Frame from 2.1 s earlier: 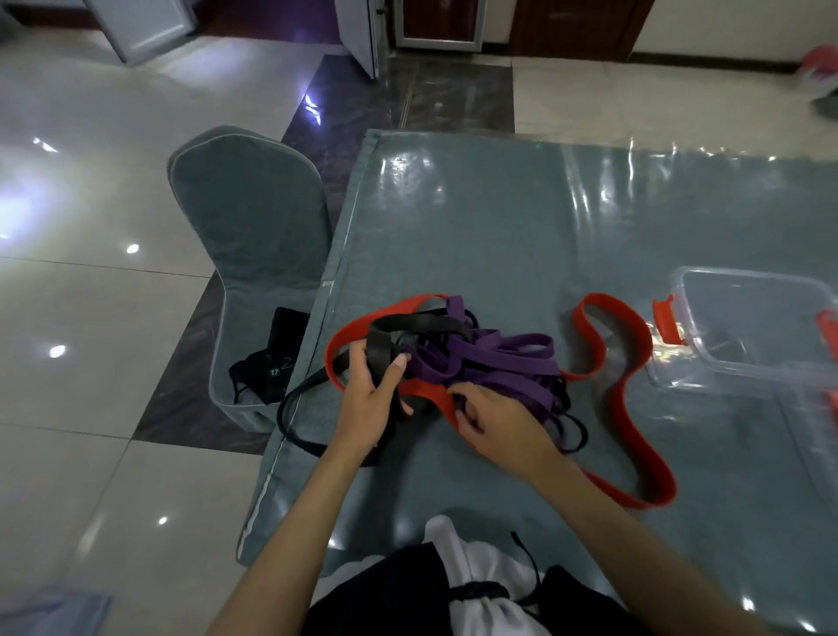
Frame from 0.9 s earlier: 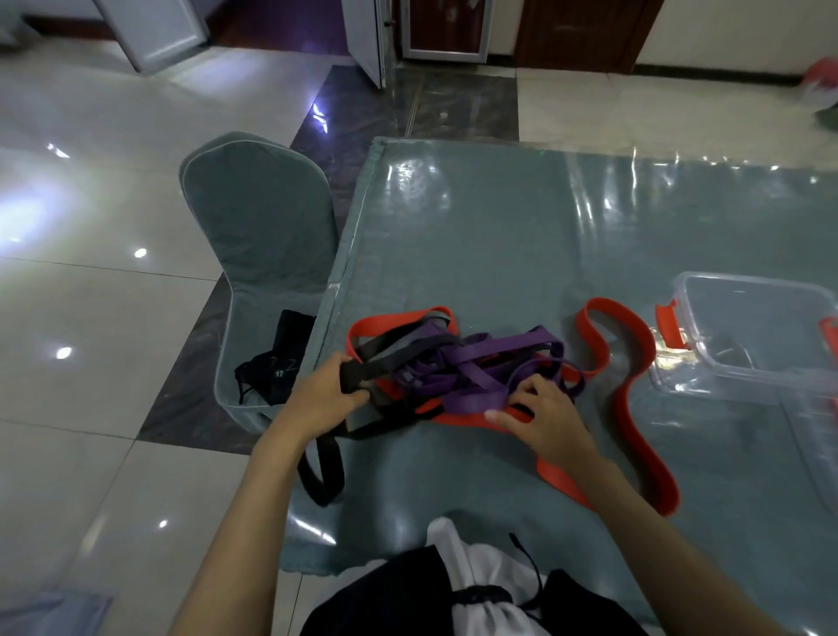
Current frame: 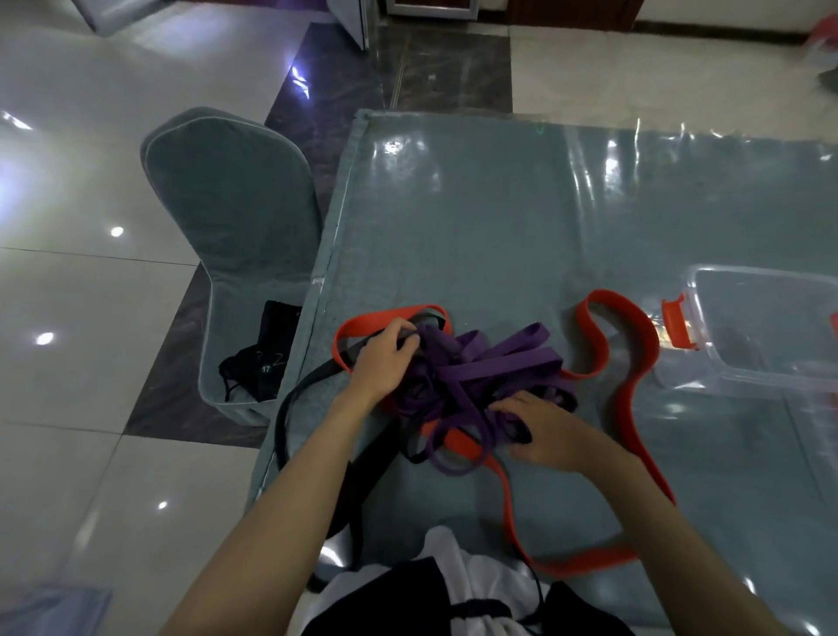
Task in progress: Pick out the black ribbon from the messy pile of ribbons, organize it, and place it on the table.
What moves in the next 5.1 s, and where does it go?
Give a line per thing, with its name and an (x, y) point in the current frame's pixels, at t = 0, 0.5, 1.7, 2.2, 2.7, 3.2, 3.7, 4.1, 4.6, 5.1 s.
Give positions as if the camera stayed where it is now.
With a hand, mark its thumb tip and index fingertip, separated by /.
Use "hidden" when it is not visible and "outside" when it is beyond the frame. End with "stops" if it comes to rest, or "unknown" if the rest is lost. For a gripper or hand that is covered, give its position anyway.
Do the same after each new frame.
black ribbon bundle: (373, 452) (377, 437) (413, 356) (396, 393) (393, 373) (397, 367) (401, 376) (358, 359) (410, 375) (428, 368)
purple ribbon bundle: (474, 380) (497, 383) (512, 424) (520, 440) (495, 399) (502, 397) (508, 414) (507, 416) (513, 456) (545, 451)
left hand: (416, 338)/(416, 335) (416, 322)/(408, 322) (434, 408)/(423, 373) (495, 450)/(507, 426) (439, 388)/(431, 367) (467, 386)/(447, 375) (490, 383)/(483, 344) (443, 342)/(456, 329) (478, 392)/(480, 371) (437, 402)/(415, 363)
right hand: (507, 448)/(494, 410) (421, 427)/(422, 379) (554, 420)/(540, 404) (510, 393)/(527, 409) (501, 408)/(506, 337) (513, 389)/(512, 380) (513, 405)/(515, 399) (512, 429)/(509, 406) (522, 363)/(490, 382) (622, 378)/(626, 358)

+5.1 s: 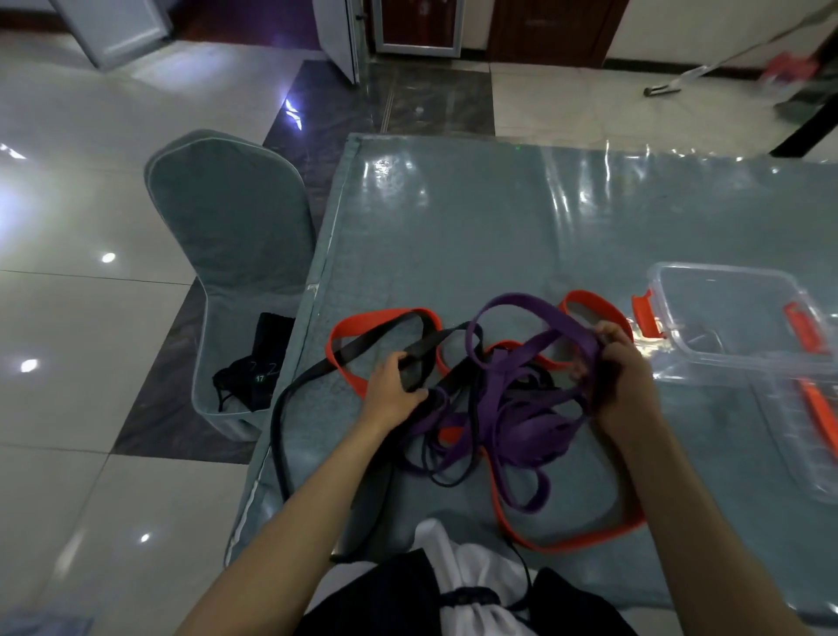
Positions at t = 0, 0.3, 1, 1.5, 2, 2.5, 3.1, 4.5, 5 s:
black ribbon bundle: (416, 361) (407, 350) (401, 387) (389, 399) (403, 404) (337, 390) (308, 404) (381, 401) (375, 407)
purple ribbon bundle: (517, 400) (522, 408) (511, 415) (525, 397) (541, 395) (526, 390) (527, 392) (522, 398) (516, 401)
orange ribbon: (487, 452) (487, 452) (487, 452) (487, 452) (487, 452) (487, 452) (421, 392) (465, 302) (475, 325)
left hand: (426, 392)/(404, 357) (429, 394)/(403, 367) (410, 431)/(401, 409) (380, 426)/(378, 406) (398, 435)/(395, 382) (312, 400)/(322, 369) (296, 386)/(298, 361) (380, 426)/(370, 397) (369, 429)/(369, 405)
right hand: (592, 356)/(594, 336) (583, 361)/(594, 354) (527, 372)/(523, 360) (419, 423)/(431, 419) (457, 398)/(484, 395) (440, 393)/(453, 374) (422, 393)/(448, 377) (471, 310)/(479, 319) (498, 330)/(504, 332)

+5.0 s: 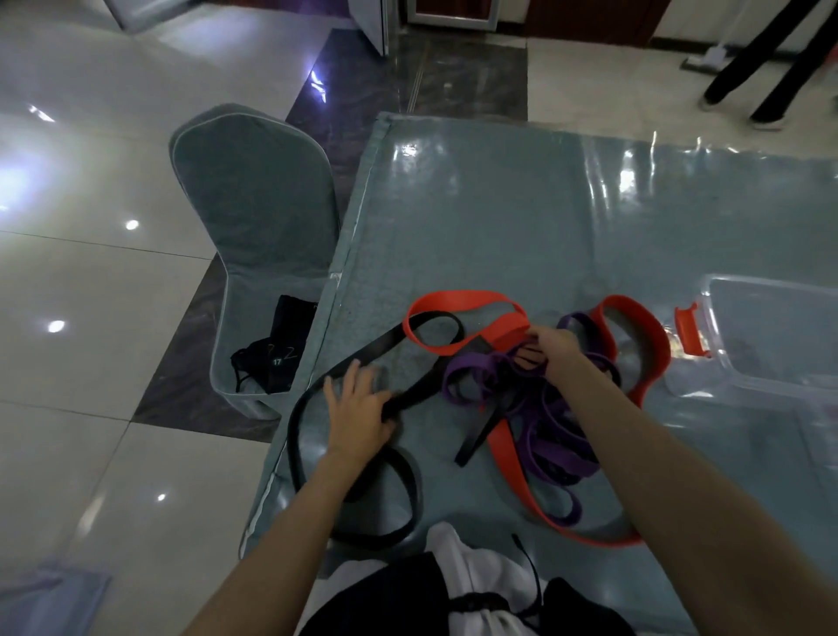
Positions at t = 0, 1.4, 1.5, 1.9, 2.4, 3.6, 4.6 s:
black ribbon bundle: (395, 407) (394, 402) (395, 407) (432, 389) (422, 371) (418, 366) (386, 388)
purple ribbon bundle: (543, 413) (537, 409) (540, 410) (554, 412) (561, 387) (527, 386) (550, 385)
orange ribbon: (505, 330) (497, 444) stops
left hand: (388, 429)/(389, 404) (401, 399)/(387, 365) (408, 396)/(391, 366) (429, 382)/(417, 339) (424, 370)/(409, 322) (421, 357)/(411, 313) (385, 374)/(370, 331)
right hand: (528, 336)/(535, 339) (546, 385)/(552, 368) (547, 402)/(556, 388) (607, 454)/(627, 438) (618, 372)/(627, 372) (521, 397)/(522, 390) (476, 390)/(448, 372)

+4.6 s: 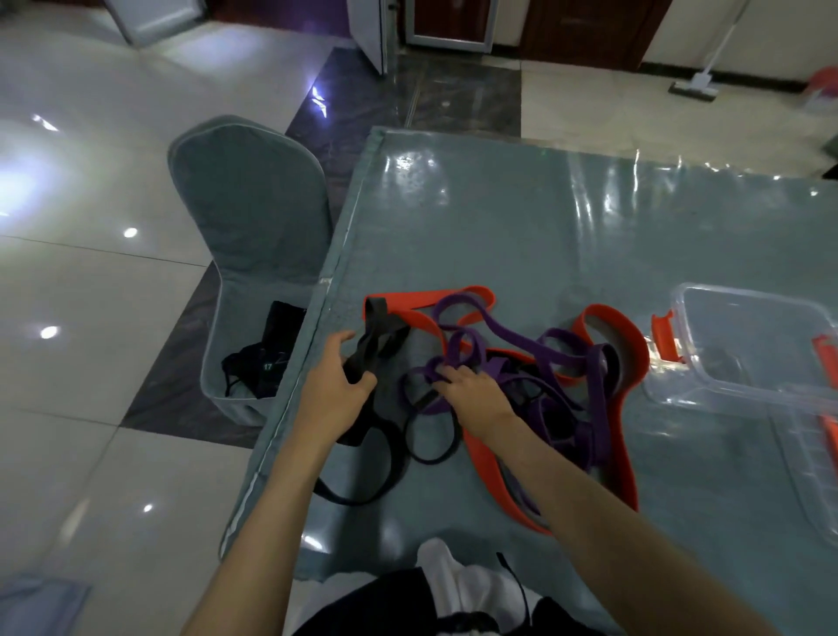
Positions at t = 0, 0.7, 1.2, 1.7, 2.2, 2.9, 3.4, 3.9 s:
black ribbon bundle: (369, 387) (376, 372) (405, 357) (446, 349) (422, 363) (394, 312) (443, 299) (446, 338)
purple ribbon bundle: (530, 387) (519, 412) stops
left hand: (369, 372)/(356, 331) (373, 352)/(355, 303) (403, 340)/(427, 322) (471, 315)/(440, 293) (428, 319)/(425, 341) (402, 267)/(386, 288) (450, 281)/(423, 272) (408, 253)/(457, 267)
right hand: (459, 392)/(433, 374) (461, 365)/(452, 350) (474, 219)/(479, 201) (439, 232)/(454, 226) (457, 325)/(434, 338) (491, 298)/(488, 299) (497, 147)/(489, 134) (457, 206)/(465, 208)

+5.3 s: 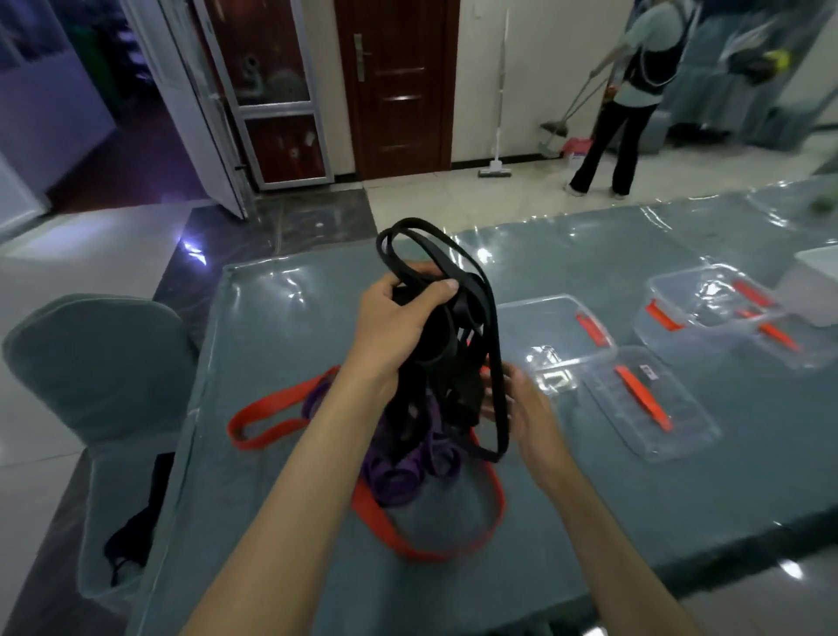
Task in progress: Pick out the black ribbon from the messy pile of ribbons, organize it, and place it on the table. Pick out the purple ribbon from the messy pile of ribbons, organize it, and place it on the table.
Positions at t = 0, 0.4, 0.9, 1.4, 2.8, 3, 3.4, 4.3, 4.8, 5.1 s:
black ribbon bundle: (448, 354) (578, 391) (712, 395) (792, 366) (709, 433) (711, 442) (761, 433) stops
purple ribbon bundle: (399, 459) (399, 459) (399, 459) (399, 459) (399, 459) (399, 459) (399, 459) (378, 434) (371, 436) (339, 436)
left hand: (452, 284)/(445, 276) (672, 333)/(656, 324) outside/(768, 268) outside (791, 390)/(738, 376) (769, 402)/(725, 390) (624, 441)/(602, 438) (438, 461)/(420, 409) (416, 465)/(412, 427) (354, 469)/(358, 433)
right hand: (506, 362)/(480, 362) (716, 437)/(700, 403) (821, 425)/(831, 400) outside (826, 401)/(816, 390) (805, 399)/(791, 390) (693, 433)/(680, 425) (564, 456)/(554, 454) (485, 447)/(477, 443) (446, 422)/(433, 410)

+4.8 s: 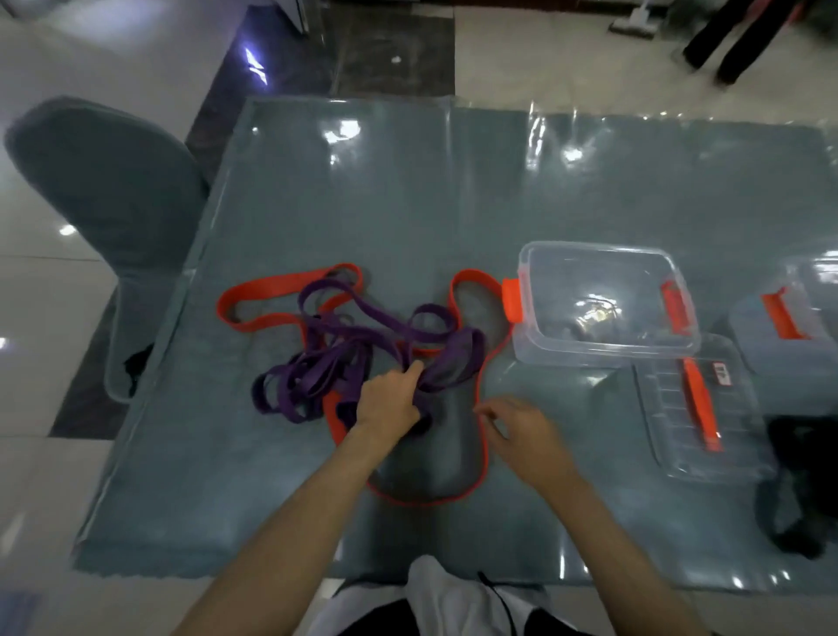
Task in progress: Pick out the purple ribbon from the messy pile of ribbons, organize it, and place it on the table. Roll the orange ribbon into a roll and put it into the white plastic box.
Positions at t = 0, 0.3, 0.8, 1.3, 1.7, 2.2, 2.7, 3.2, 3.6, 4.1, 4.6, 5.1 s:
purple ribbon bundle: (364, 361) (329, 357) (334, 361) (339, 364) (425, 396) (609, 469) (588, 457) (591, 459) (585, 461) (611, 467) stops
orange ribbon: (426, 351) (426, 351) (426, 351) (426, 351) (426, 351) (426, 351) (426, 351) (426, 351) (426, 351) (426, 351) (393, 370) (402, 379)
left hand: (404, 407)/(413, 363) (333, 396)/(347, 358) (315, 386)/(312, 361) (318, 400)/(323, 358) (394, 431)/(411, 381) (612, 502)/(645, 455) (595, 486)/(596, 433) (602, 495)/(596, 442) (511, 467)/(518, 432) (370, 398)/(383, 369) (291, 374)/(335, 348) (336, 353)/(339, 347)
right hand: (486, 420)/(478, 413) (450, 376)/(439, 359) (365, 360)/(359, 313) (362, 354)/(360, 327) (416, 455)/(446, 359) (627, 524)/(659, 435) (640, 488)/(643, 444) (649, 498)/(690, 446) (644, 468)/(662, 453) (503, 426)/(500, 405) (467, 408)/(437, 356) (443, 394)/(437, 379)

